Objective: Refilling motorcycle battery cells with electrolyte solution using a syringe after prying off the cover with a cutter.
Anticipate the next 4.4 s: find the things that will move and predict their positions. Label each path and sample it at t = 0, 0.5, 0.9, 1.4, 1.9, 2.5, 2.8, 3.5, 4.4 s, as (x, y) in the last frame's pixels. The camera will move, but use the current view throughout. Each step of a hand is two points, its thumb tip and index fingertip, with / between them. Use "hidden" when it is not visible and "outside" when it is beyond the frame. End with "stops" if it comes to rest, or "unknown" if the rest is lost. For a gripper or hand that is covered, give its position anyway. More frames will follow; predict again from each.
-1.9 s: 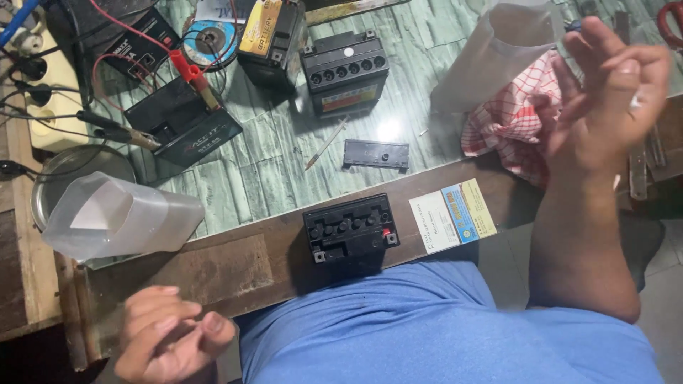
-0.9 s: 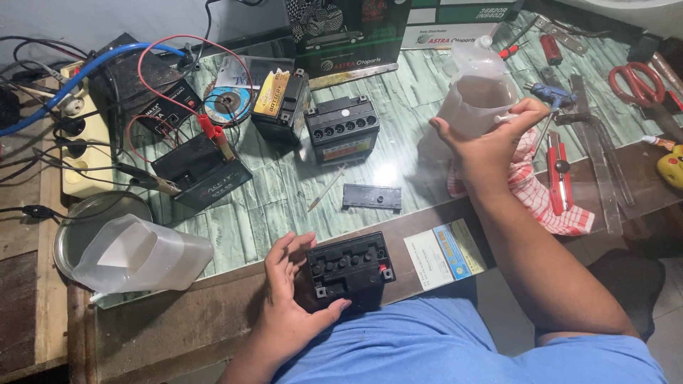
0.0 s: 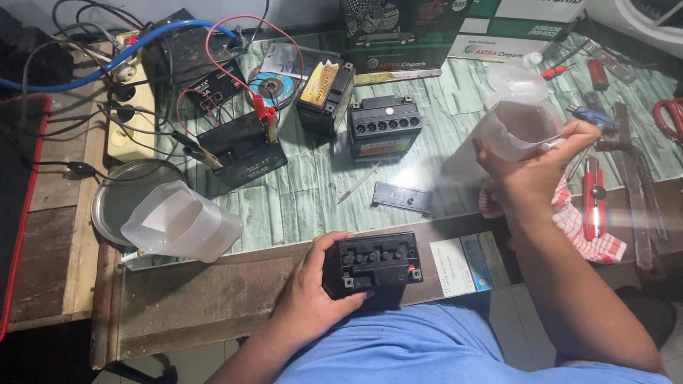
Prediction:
translucent plastic container with hinged lid: (505, 137) (473, 138) (403, 144) (338, 159) (306, 183) (297, 188) (299, 190) (299, 197) (284, 199)
thin syringe with white plunger: (553, 144) (522, 144) (444, 141) (365, 143) (333, 165) (323, 170) (325, 173) (339, 186) (335, 181)
left hand: (365, 297)/(349, 238) (368, 299)/(343, 233) (360, 301)/(332, 230) (317, 273)/(281, 205) (318, 259)/(264, 194) (304, 229)/(261, 191) (307, 235)/(263, 192) (306, 237)/(264, 191) (293, 231)/(250, 185)
right hand: (477, 138)/(560, 134) (440, 154)/(529, 123) (367, 173)/(421, 110) (316, 190)/(356, 126) (297, 221)/(325, 153) (291, 230)/(315, 155) (294, 234)/(316, 158) (314, 214)/(335, 170) (321, 201)/(322, 177)

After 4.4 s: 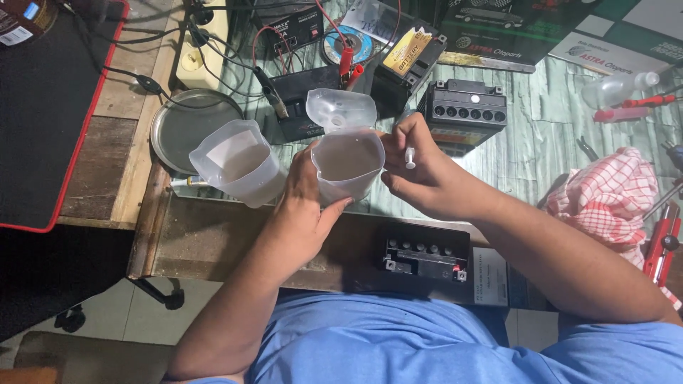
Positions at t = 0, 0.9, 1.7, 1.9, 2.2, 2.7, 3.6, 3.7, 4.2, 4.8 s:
translucent plastic container with hinged lid: (348, 163) (344, 162) (343, 193) stops
thin syringe with white plunger: (410, 158) (431, 161) (557, 127) (511, 129) (442, 128) (438, 110) (405, 121) (405, 122) stops
left hand: (349, 197)/(320, 140) (342, 197)/(311, 132) (314, 259)/(311, 206) (367, 166)/(359, 150) (419, 147)/(427, 104) (413, 130)/(413, 120) (397, 143)/(404, 132) (392, 146)/(403, 133) (382, 135)/(392, 137) (385, 137)/(388, 140)
right hand: (388, 174)/(399, 150) (423, 166)/(406, 149) (531, 127)/(473, 148) (484, 128)/(459, 140) (436, 122)/(442, 120) (415, 95)/(428, 86) (406, 110)/(428, 99) (404, 112)/(427, 103) (405, 109)/(439, 103) (432, 94)/(471, 85)

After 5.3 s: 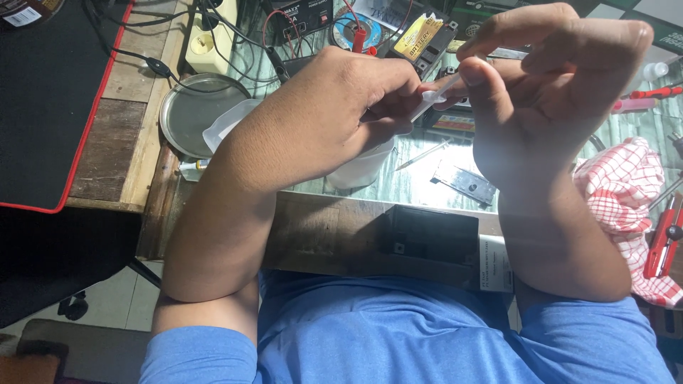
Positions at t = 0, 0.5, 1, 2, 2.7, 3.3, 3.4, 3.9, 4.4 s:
translucent plastic container with hinged lid: (359, 169) (359, 169) (359, 169) (359, 169) (359, 169) (359, 169) (359, 169) (359, 169) (368, 151)
thin syringe with white plunger: (427, 101) (424, 104) (419, 110) (417, 109) (416, 96) (427, 93) (459, 83) (621, 152) (553, 198)
left hand: (412, 120)/(405, 118) (382, 130)/(398, 121) (398, 136)/(407, 126) (399, 132)/(394, 126) (403, 115)/(402, 102) (370, 145)/(330, 151) (358, 177)/(319, 197) (371, 193)/(310, 139) (381, 178)/(345, 126)
right hand: (468, 60)/(554, 42) (429, 89)/(472, 57) (435, 78)/(470, 68) (452, 64)/(479, 69) (405, 117)/(475, 52) (436, 82)/(550, 18) (479, 56)/(567, 29) (632, 147)/(630, 151) (555, 193)/(622, 187)

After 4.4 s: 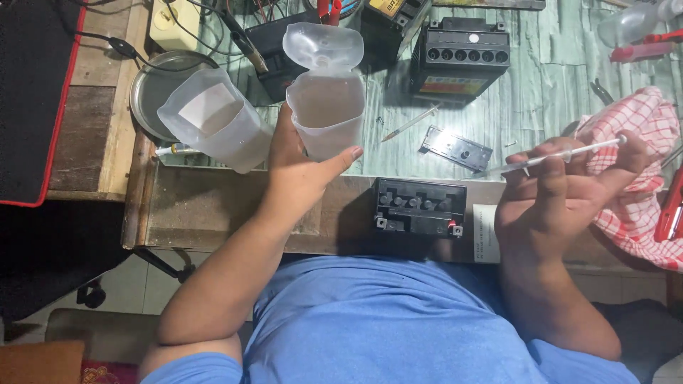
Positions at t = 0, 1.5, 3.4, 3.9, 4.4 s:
translucent plastic container with hinged lid: (327, 115) (311, 138) (311, 148) stops
thin syringe with white plunger: (550, 157) (548, 157) (557, 216) (533, 214) (528, 211)
left hand: (358, 147)/(315, 93) (347, 173)/(298, 116) (398, 236)/(384, 174) stops
right hand: (551, 151)/(629, 139) (557, 155)/(624, 137) (630, 218)/(549, 214) (516, 190)/(533, 216) (526, 209)/(579, 213)

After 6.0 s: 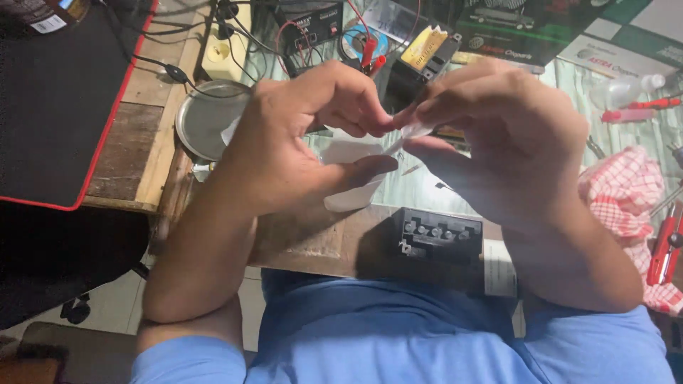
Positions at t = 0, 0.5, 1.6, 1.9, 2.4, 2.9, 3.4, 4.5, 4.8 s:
thin syringe with white plunger: (403, 139) (384, 145) (391, 148) (396, 148) (396, 146) (389, 136) (449, 108) (596, 244) (592, 252)
left hand: (396, 170)/(381, 121) (377, 173)/(359, 131) (378, 170)/(354, 151) (378, 170)/(354, 156) (375, 169)/(355, 151) (376, 166)/(352, 126) (373, 255)/(351, 266) (424, 264)/(420, 243) (423, 263)/(420, 237)
right hand: (401, 150)/(431, 118) (380, 160)/(403, 134) (410, 140)/(457, 124) (422, 138)/(478, 113) (427, 138)/(489, 97) (375, 156)/(402, 89) (427, 130)/(540, 51) (577, 240)/outside (573, 248)/outside

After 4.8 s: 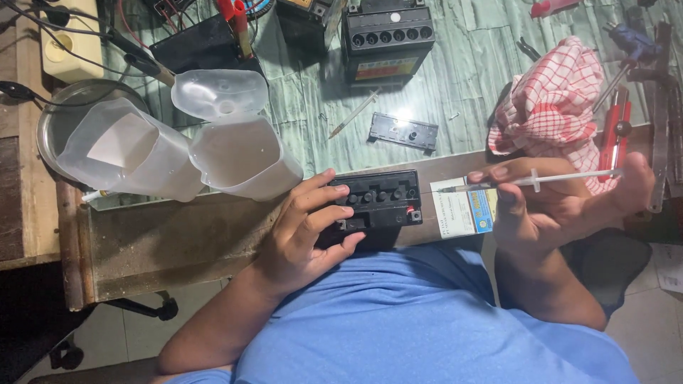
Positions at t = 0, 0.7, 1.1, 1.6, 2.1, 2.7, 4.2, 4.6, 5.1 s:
thin syringe with white plunger: (525, 181) (489, 191) (485, 192) (471, 192) (461, 193) (513, 184) (239, 106) stops
left hand: (362, 235)/(346, 212) (362, 234)/(346, 208) (362, 234)/(346, 208) (362, 234)/(345, 208) (361, 234)/(345, 208) (354, 269)/(339, 252) (244, 132)/(166, 76) (250, 130)/(178, 75) (259, 132)/(187, 82)
right hand: (508, 179)/(626, 164) (503, 168)/(500, 188) (471, 180)/(517, 198) (468, 189)/(525, 187) (472, 190)/(499, 186) (530, 181)/(580, 179) (242, 110)/(253, 77) (235, 101)/(258, 73) (229, 72)/(261, 82)

